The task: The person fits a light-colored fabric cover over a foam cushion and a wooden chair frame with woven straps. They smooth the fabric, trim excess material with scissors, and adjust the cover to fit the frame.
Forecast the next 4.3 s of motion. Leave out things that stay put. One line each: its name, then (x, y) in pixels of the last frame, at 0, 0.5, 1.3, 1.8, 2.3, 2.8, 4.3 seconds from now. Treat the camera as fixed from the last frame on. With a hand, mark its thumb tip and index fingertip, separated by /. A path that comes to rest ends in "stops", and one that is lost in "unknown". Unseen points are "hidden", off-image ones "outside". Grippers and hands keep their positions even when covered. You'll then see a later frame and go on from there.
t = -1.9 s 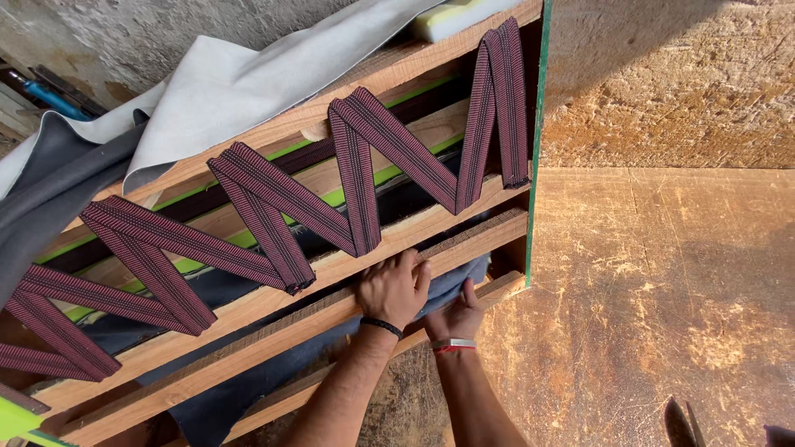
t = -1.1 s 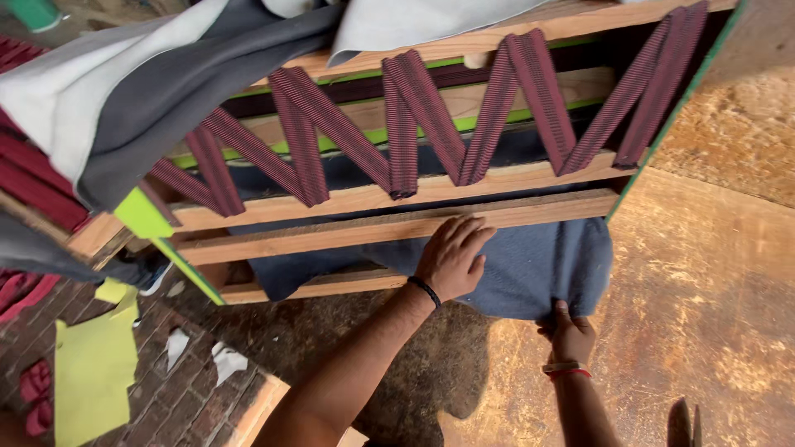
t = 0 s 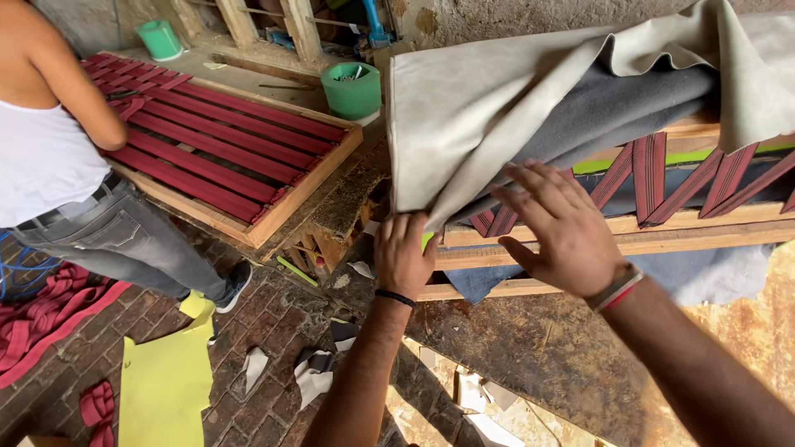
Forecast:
light gray fabric cover: (534, 99) (545, 133) (590, 135) (580, 170) (659, 139) (611, 160) (685, 159)
left hand: (433, 237)/(419, 216) (464, 272)/(459, 270) (461, 275)/(459, 270) (464, 292)/(461, 277) (688, 268)/(718, 242) (701, 313)/(696, 302) outside
right hand: (504, 239)/(498, 187) (480, 259)/(481, 240) (513, 253)/(511, 244) (683, 305)/(688, 304) outside outside outside

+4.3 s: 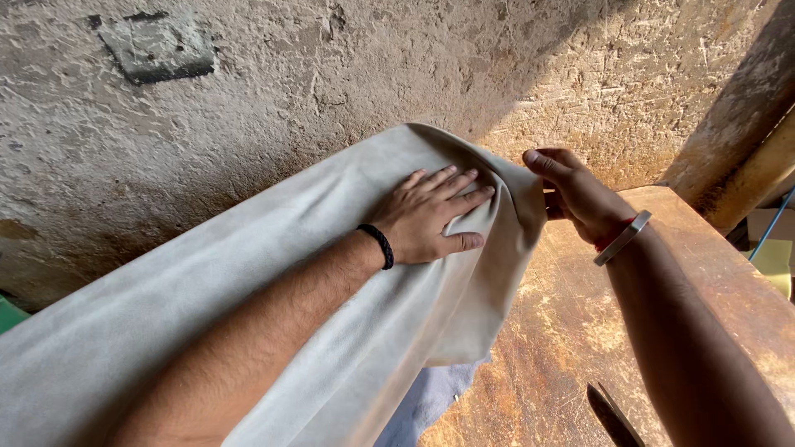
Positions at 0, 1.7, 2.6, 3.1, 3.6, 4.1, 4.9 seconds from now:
light gray fabric cover: (311, 298) (220, 327) (175, 369) (168, 373) (184, 367) (182, 375) (129, 393)
left hand: (483, 247)/(488, 192) outside (195, 444)/outside outside outside outside outside
right hand: (532, 160)/(526, 164) (437, 251)/(447, 237) (202, 437)/(220, 438) (213, 407)/(236, 417) (217, 406)/(242, 418) outside/(193, 427) outside

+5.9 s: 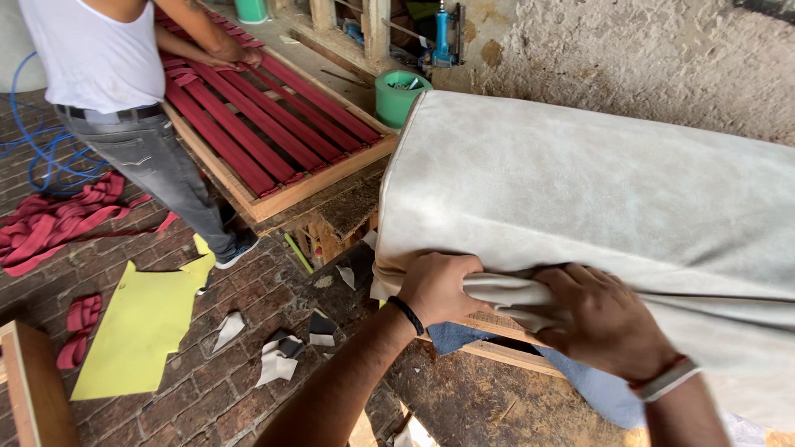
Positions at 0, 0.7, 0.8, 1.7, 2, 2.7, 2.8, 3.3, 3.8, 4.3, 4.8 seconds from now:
wooden chair frame with straps and green foam: (547, 310) (539, 257) (529, 273) (600, 426) outside (593, 431) (586, 417) (609, 401) stops
light gray fabric cover: (584, 230) (551, 250) (542, 267) (596, 422) outside (608, 446) (601, 432) (605, 430) (630, 426) (606, 394) (623, 399)
left hand: (488, 300)/(481, 286) (390, 297)/(397, 297) (383, 282)/(396, 275) (452, 413)/(536, 415) outside outside outside outside outside outside outside
right hand: (535, 333)/(528, 279) (493, 120)/(525, 131) (485, 128)/(517, 141) outside outside outside outside outside outside outside outside

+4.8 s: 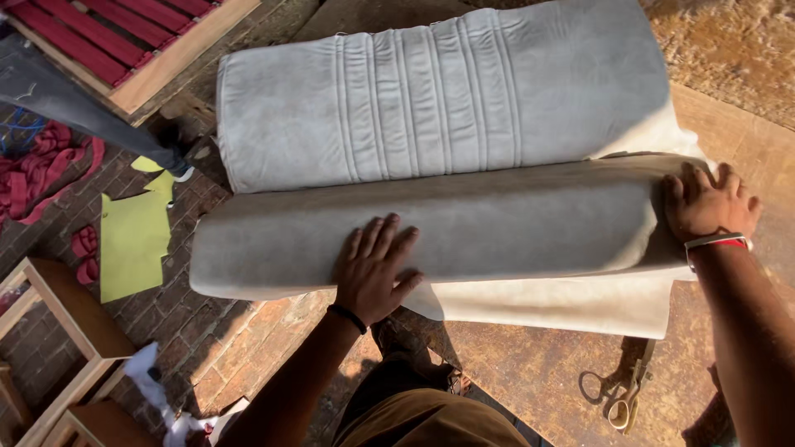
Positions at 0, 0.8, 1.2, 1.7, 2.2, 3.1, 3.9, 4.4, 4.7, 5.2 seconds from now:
wooden chair frame with straps and green foam: (435, 174) (435, 174) (435, 174) (426, 188) (425, 213) (417, 268) (406, 257) (402, 280) (418, 272) (418, 272)
light gray fabric cover: (435, 174) (430, 162) (411, 177) (386, 177) (411, 209) (396, 281) (408, 271) (415, 293) (411, 296) (418, 293)
left hand: (421, 276)/(412, 229) (283, 212)/(282, 201) (310, 213)/(319, 210) (291, 173)/(297, 162) (286, 76)/(273, 74) (238, 343)/(250, 294) (301, 324)/(301, 328) (305, 344)/(332, 357) (341, 387)/(345, 383) (316, 414)/(319, 409)
right hand: (663, 173)/(685, 157) (285, 209)/(296, 189) (287, 204)/(304, 200) (295, 234)/(303, 214) (312, 322)/(387, 320) (500, 427)/(530, 418) (369, 404)/(383, 409) (346, 414)/(365, 414) (361, 430)/(367, 430) (365, 441)/(372, 431)

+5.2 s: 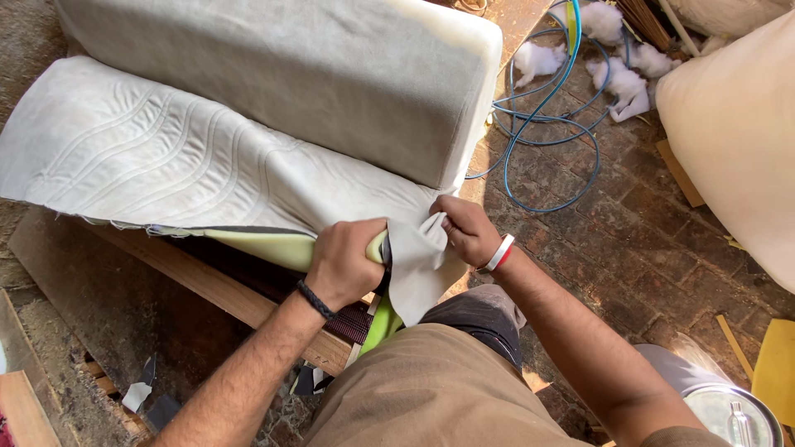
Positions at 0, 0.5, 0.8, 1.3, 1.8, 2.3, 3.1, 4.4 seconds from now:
wooden chair frame with straps and green foam: (267, 161) (267, 161) (267, 161) (267, 161) (267, 161) (267, 161) (267, 161) (280, 123)
light gray fabric cover: (267, 137) (272, 132) (273, 132) (254, 124) (262, 127) (276, 146) (286, 155) (275, 106)
left hand: (387, 252)/(386, 251) (387, 299)/(384, 298) (384, 312)/(382, 305) (354, 339)/(388, 290) (421, 196)/(435, 184) (423, 197)/(431, 184) (426, 221)/(424, 181) (332, 330)/(315, 284)
right hand: (445, 223)/(434, 215) (444, 257)/(432, 244) (440, 217)/(432, 195) (428, 197)/(431, 174) (463, 202)/(464, 188) (450, 197)/(434, 207) (452, 203)/(434, 211) (434, 163)/(418, 168)

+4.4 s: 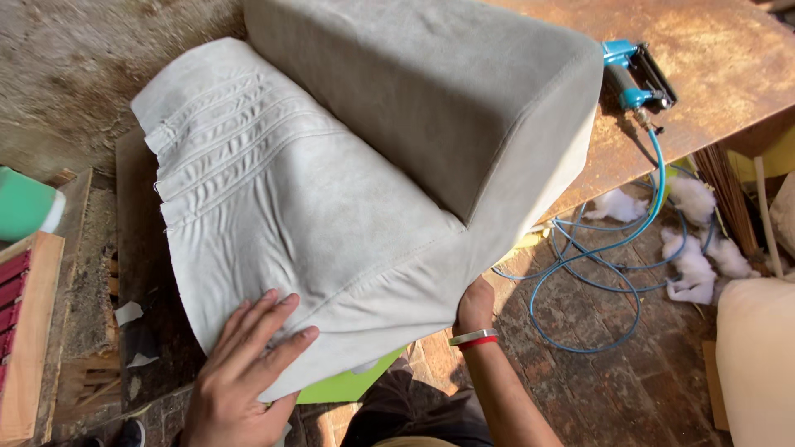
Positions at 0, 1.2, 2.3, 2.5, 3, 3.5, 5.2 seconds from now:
wooden chair frame with straps and green foam: (360, 174) outside outside stops
light gray fabric cover: (360, 168) outside outside outside outside outside outside
left hand: (299, 379)/(306, 335) outside outside outside outside outside outside
right hand: (469, 267)/(453, 264) outside outside outside outside outside (366, 48)/(375, 50)

